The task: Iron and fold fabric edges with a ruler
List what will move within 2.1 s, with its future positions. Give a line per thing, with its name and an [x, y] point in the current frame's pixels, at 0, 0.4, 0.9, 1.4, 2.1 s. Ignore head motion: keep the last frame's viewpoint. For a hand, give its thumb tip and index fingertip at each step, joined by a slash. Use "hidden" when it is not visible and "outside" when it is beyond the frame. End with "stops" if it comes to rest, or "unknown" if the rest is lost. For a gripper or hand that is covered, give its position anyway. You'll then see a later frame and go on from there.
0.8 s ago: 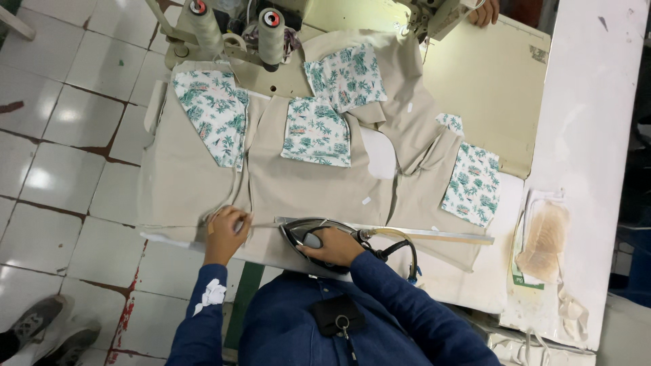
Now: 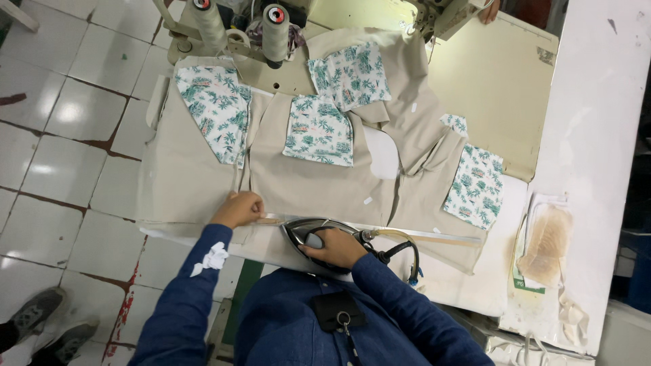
steam iron: [321, 244] [321, 241] [318, 243] [300, 243] [284, 236]
long metal ruler: [370, 230] [346, 223] stops
left hand: [263, 221]/[259, 220] [231, 221]/[232, 217] [253, 231]/[248, 230] [255, 223]/[247, 227] [190, 250]/[194, 250]
right hand: [297, 252]/[311, 248] [297, 251]/[310, 248] [296, 254]/[309, 250] [276, 255]/[291, 249] [254, 248]/[275, 241]

